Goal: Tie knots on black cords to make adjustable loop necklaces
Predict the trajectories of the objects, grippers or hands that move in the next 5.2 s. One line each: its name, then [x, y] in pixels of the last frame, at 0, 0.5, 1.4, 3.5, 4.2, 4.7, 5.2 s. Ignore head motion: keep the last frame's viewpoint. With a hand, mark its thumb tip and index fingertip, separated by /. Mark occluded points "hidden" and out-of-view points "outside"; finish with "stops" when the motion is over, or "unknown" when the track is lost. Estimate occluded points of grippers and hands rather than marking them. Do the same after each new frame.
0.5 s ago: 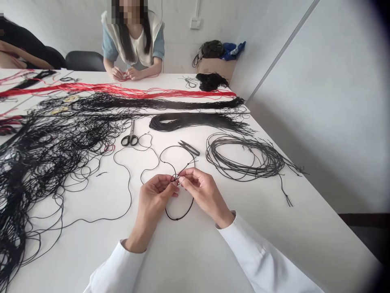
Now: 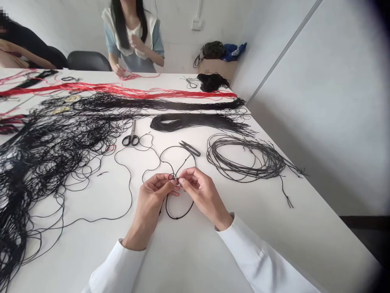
black cord necklace loop: [175, 180] [175, 180] [174, 179] [165, 176] stops
thin black tying cord: [149, 169] [149, 169] [149, 169] [205, 187] [187, 191] [190, 173] [190, 181]
left hand: [179, 179]/[174, 178] [178, 179]/[173, 178] [177, 178]/[172, 177] [157, 170]/[155, 172] [168, 174]/[161, 166] [166, 175]/[159, 166] [166, 175]/[162, 170]
right hand: [180, 179]/[180, 179] [179, 182]/[178, 179] [177, 183]/[176, 183] [274, 176]/[276, 173] [162, 170]/[166, 179] [217, 105]/[214, 106] unknown

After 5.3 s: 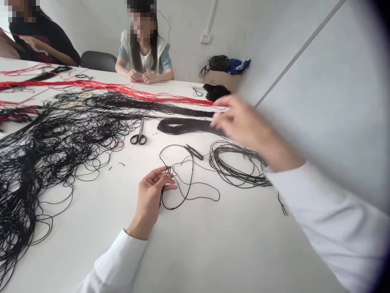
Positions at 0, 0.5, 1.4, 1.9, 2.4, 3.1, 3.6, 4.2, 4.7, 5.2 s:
black cord necklace loop: [173, 174] [171, 174] [172, 177] [182, 175] [187, 177] [184, 179] [188, 180] [188, 181] [185, 180] [181, 176]
thin black tying cord: [195, 179] [189, 173] [179, 163] [158, 169] [150, 161] [160, 162] [161, 162] [160, 165] [155, 167] [169, 168]
left hand: [173, 173]/[169, 169] [171, 172]/[168, 170] [174, 171]/[169, 173] [114, 154]/[115, 161] [106, 141]/[106, 144] [188, 176]/[185, 185] [193, 181]/[189, 191] [189, 187]/[186, 197] [187, 181]/[184, 193] [181, 175]/[180, 179]
right hand: [218, 117]/[216, 107] [178, 163]/[180, 167] [164, 168]/[164, 172] [181, 164]/[180, 171] [191, 167]/[188, 172] [186, 178]/[183, 177] [190, 176]/[188, 184] [189, 173]/[190, 159] [179, 170]/[194, 186] [190, 162]/[191, 172]

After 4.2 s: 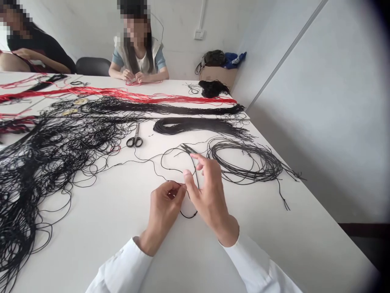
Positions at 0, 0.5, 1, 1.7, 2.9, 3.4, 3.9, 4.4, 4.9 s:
black cord necklace loop: [183, 181] [180, 181] [176, 177] [182, 180] [169, 176] [172, 176] stops
thin black tying cord: [155, 167] [149, 170] [163, 169] [160, 166] [164, 162] [167, 162] stops
left hand: [185, 187]/[183, 198] [182, 182]/[180, 194] [175, 176]/[175, 180] [186, 181]/[185, 181] [166, 169]/[164, 179] [170, 171]/[170, 181] stops
right hand: [183, 173]/[183, 159] [173, 171]/[189, 187] [184, 163]/[186, 173] [182, 169]/[192, 179] [141, 233]/[160, 235] [143, 232]/[162, 232] stops

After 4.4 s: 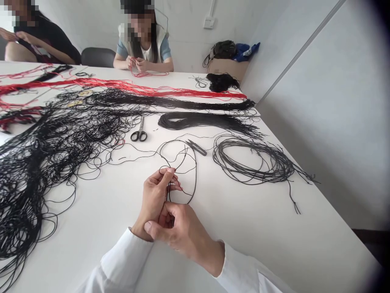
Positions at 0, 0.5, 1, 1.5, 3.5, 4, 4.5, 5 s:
left hand: [175, 167]/[175, 178] [175, 167]/[174, 179] [175, 168]/[174, 178] [177, 169]/[175, 178] [176, 167]/[175, 176] [175, 168]/[178, 173] [180, 170]/[180, 177] [186, 172]/[185, 181]
right hand: [146, 228]/[166, 229] [146, 230]/[166, 228] [145, 229]/[166, 228] [169, 191]/[178, 200] [219, 185]/[213, 164] [182, 169]/[181, 176] [182, 168]/[182, 178] [183, 165]/[181, 172]

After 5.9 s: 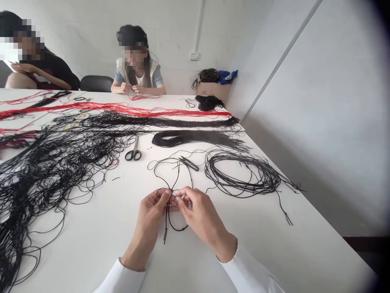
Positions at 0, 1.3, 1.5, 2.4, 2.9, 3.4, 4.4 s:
black cord necklace loop: [172, 192] [176, 194] [176, 194] [177, 195] [179, 195] [178, 195] [182, 196]
left hand: [175, 189]/[174, 197] [176, 192]/[159, 191] [176, 191]/[160, 193] [177, 192]/[162, 190] [177, 193]/[164, 196] stops
right hand: [178, 198]/[176, 200] [179, 188]/[177, 193] [179, 188]/[177, 193] [179, 190]/[177, 194] stops

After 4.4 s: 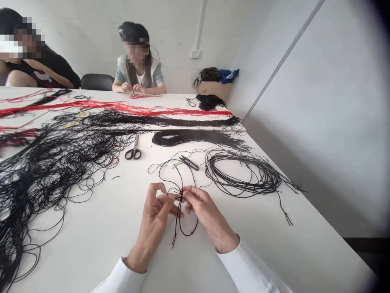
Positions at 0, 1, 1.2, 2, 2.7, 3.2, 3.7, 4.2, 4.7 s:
black cord necklace loop: [182, 195] [179, 194] [176, 194] stops
left hand: [175, 192]/[164, 194] [176, 189]/[175, 194] [166, 183]/[165, 189] [159, 180]/[156, 187] [177, 188]/[178, 195] [174, 186]/[176, 193] stops
right hand: [181, 190]/[178, 196] [182, 189]/[178, 195] [184, 186]/[181, 194] [175, 192]/[172, 189] [177, 189]/[175, 195] [179, 188]/[178, 195] stops

